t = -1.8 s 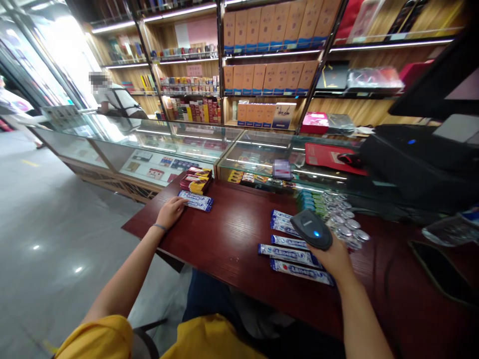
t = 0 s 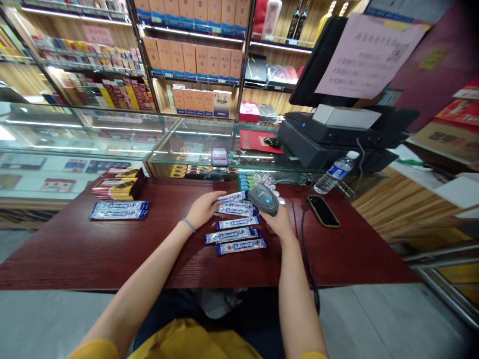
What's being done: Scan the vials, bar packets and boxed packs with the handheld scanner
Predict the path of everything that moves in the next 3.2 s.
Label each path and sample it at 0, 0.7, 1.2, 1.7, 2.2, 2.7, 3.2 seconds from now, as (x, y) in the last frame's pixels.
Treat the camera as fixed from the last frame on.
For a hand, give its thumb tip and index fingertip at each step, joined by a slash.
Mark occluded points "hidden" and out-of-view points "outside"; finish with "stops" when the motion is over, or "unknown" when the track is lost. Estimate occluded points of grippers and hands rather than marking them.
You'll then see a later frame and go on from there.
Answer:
gray handheld barcode scanner: (263, 198) (261, 200) (240, 211) (243, 208) (247, 207) stops
blue and white bar packet: (232, 196) (206, 188) (204, 188) (200, 185) (168, 190) (122, 206) (122, 207)
left hand: (221, 202)/(226, 196) (202, 196)/(203, 190) (197, 196)/(198, 192) (198, 195)/(197, 192) (158, 196)/(162, 194) (107, 214)/(112, 214) (107, 218)/(118, 213)
right hand: (259, 210)/(261, 200) (254, 210)/(260, 195) (241, 224)/(240, 209) (243, 219)/(244, 206) (245, 218)/(247, 206) stops

